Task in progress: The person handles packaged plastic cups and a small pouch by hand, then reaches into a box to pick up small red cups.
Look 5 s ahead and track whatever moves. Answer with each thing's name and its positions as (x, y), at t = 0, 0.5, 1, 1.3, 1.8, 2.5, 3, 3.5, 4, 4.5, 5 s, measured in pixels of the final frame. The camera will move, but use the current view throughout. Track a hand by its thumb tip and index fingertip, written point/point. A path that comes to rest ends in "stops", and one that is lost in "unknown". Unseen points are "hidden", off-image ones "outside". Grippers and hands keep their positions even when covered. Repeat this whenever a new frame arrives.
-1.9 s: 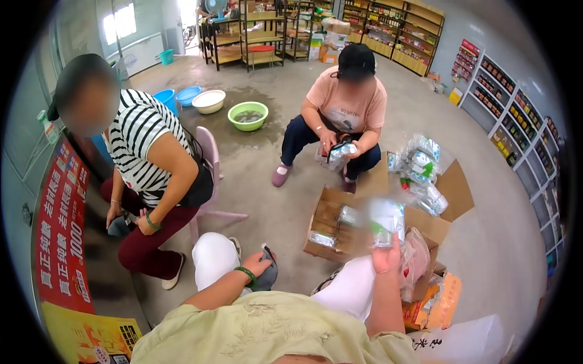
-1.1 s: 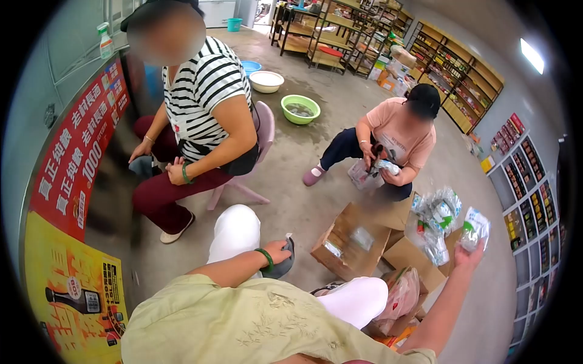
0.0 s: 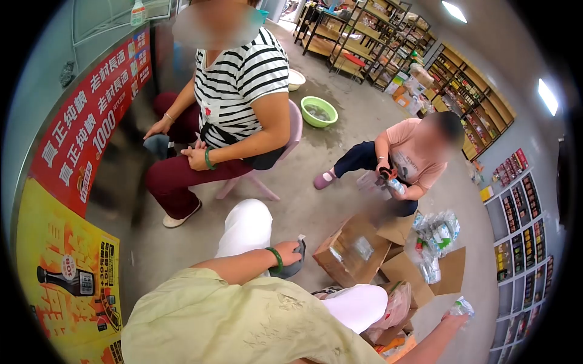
gray and orange cloth pouch: (291, 260) (292, 261) (291, 261) (290, 261) (287, 260) (290, 262) (320, 222) (359, 240) (343, 240) (307, 254) (313, 253)
pack of clear plastic cups: (461, 310) (502, 186) (434, 219) (500, 171) (479, 205) (375, 241) (355, 230) (371, 237) (349, 242) (413, 272) (434, 277)
left hand: (301, 257)/(297, 252) (300, 256)/(296, 251) (298, 258)/(295, 252) (299, 258)/(295, 253) (296, 257)/(292, 251) (303, 245)/(302, 252) (334, 212)/(332, 209) (364, 228)/(367, 220) (351, 228)/(351, 223) (315, 248)/(311, 243) (318, 250)/(313, 247)
right hand: (468, 312)/(465, 309) (514, 189)/(508, 189) (452, 223)/(451, 214) (505, 184)/(508, 181) (495, 213)/(492, 209) (393, 249)/(390, 239) (367, 233)/(360, 229) (377, 240)/(372, 235) (358, 253)/(359, 244) (422, 279)/(420, 276) (438, 283)/(436, 284)

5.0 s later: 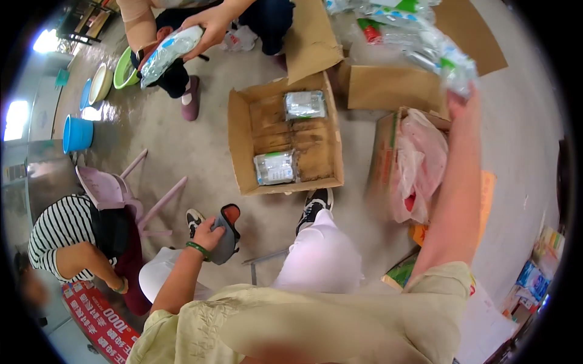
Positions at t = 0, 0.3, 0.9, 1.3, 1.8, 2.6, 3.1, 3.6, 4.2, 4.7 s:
gray and orange cloth pouch: (225, 236) (224, 234) (219, 253) (217, 254) (191, 280) (175, 317) (161, 303) (146, 293) (169, 258) (137, 253)
pack of clear plastic cups: (453, 66) (434, 51) stops
pack of clear plastic cups: (276, 167) (276, 167) (276, 167) (274, 172) (175, 176) (160, 309) (154, 298) (150, 241) (174, 252) (162, 265)
left hand: (224, 228)/(223, 223) (223, 228)/(221, 222) (217, 252)/(216, 248) (216, 252)/(215, 246) (166, 267)/(179, 259) (157, 315)/(161, 296) (143, 294)/(144, 288) (131, 287)/(133, 281) (170, 263)/(158, 252) (119, 251)/(121, 243)
right hand: (469, 80)/(464, 78) (404, 74)/(398, 71) (291, 164)/(287, 148) (294, 175)/(296, 159) (207, 191)/(213, 162) (181, 311)/(173, 291) (168, 305)/(165, 287) (176, 266)/(166, 227) (194, 269)/(181, 235) (192, 293)/(178, 239)

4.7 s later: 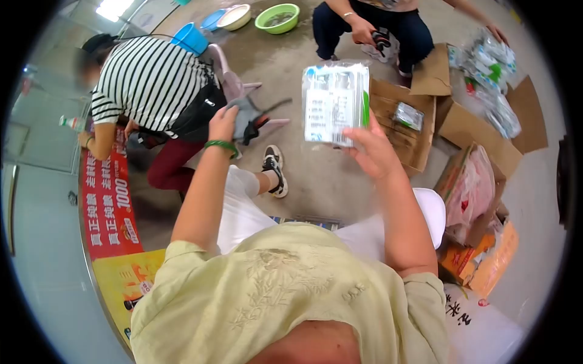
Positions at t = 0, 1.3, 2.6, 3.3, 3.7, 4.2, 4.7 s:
gray and orange cloth pouch: (247, 121) (275, 149) (287, 148) (304, 139) (294, 134) (280, 125) (345, 110)
pack of clear plastic cups: (336, 103) (375, 85) (329, 102) (304, 101) (320, 97) (361, 95) (312, 106)
left hand: (235, 106)/(237, 105) (272, 138)/(275, 130) (281, 128)/(295, 122) (308, 110)/(308, 103) (298, 97)/(310, 85) (269, 104)/(286, 102) (348, 112)/(348, 92)
right hand: (347, 134)/(352, 102) (396, 93)/(378, 79) (329, 128)/(336, 104) (323, 137)/(328, 97) (373, 96)/(350, 93) (393, 90)/(377, 82) (361, 107)/(338, 104)

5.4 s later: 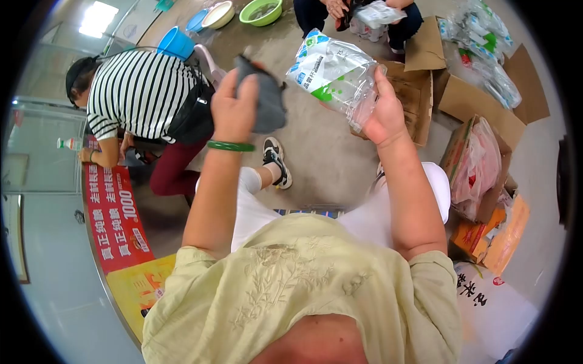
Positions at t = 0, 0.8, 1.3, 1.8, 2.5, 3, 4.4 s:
gray and orange cloth pouch: (262, 97) (301, 112) (261, 147) (331, 87) (273, 117) (347, 153) (263, 137)
pack of clear plastic cups: (334, 77) (317, 103) (319, 92) (315, 80) (337, 71) (341, 68) (317, 117)
left hand: (255, 80)/(258, 73) (292, 107)/(300, 78) (261, 134)/(265, 126) (324, 116)/(339, 87) (257, 104)/(267, 90) (336, 139)/(341, 120) (277, 115)/(285, 99)
right hand: (376, 68)/(348, 61) (332, 93)/(319, 91) (366, 76)/(338, 74) (352, 81)/(329, 78) (397, 66)/(358, 59) (363, 69)/(352, 63) (330, 116)/(324, 89)

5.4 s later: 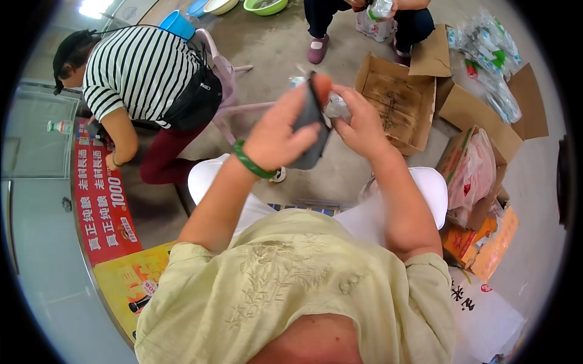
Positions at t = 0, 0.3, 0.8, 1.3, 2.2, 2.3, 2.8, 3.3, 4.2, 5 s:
gray and orange cloth pouch: (310, 123) (274, 142) (315, 111) (282, 158) (316, 130) (309, 137) (274, 152) (317, 91) (314, 104) (324, 127)
pack of clear plastic cups: (326, 103) (325, 118) (335, 113) (309, 115) (338, 128) (338, 129) (366, 81) (356, 85) (374, 66) (378, 67)
left hand: (313, 128)/(317, 88) (276, 131)/(277, 110) (333, 145)/(326, 98) (290, 126)/(292, 102) (313, 123)/(313, 103) (311, 126)/(313, 114) (274, 144)/(277, 135) (314, 82)/(306, 65) (298, 78)/(314, 82) (331, 95)/(335, 108)
right hand: (339, 118)/(334, 88) (336, 122)/(335, 98) (337, 97)/(331, 94) (334, 103)/(344, 79) (321, 139)/(318, 124) (326, 142)/(322, 127) (391, 71)/(382, 63) (375, 81)/(369, 74) (388, 73)/(387, 58) (386, 74)/(382, 60)

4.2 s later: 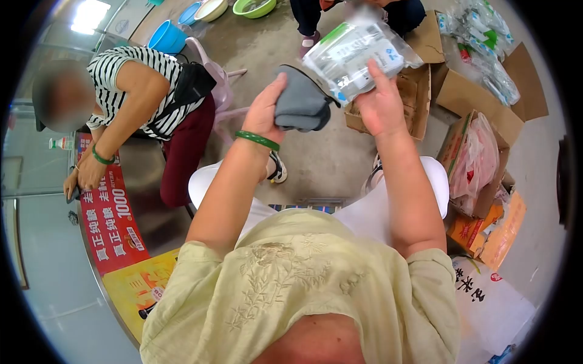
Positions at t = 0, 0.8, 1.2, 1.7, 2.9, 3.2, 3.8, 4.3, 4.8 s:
gray and orange cloth pouch: (302, 101) (313, 123) (313, 121) (290, 114) (327, 155) (294, 171) (314, 169) (313, 165) (292, 161)
pack of clear plastic cups: (359, 56) (362, 56) (352, 62) (368, 62) (402, 59) (483, 83) (464, 154) (522, 79) (526, 150)
left hand: (283, 77)/(300, 79) (317, 90)/(324, 104) (314, 89)/(319, 86) (291, 92)/(294, 90) (320, 143)/(336, 127) (294, 160)/(310, 151) (315, 160)/(326, 155) (314, 157)/(324, 151) (293, 152)/(304, 144)
right hand: (373, 62)/(373, 47) (371, 63)/(367, 50) (355, 73)/(351, 57) (360, 71)/(360, 58) (353, 72)/(355, 54) (461, 83)/(461, 71) (462, 160)/(466, 159) (518, 88)/(518, 93) (469, 178)/(470, 176)

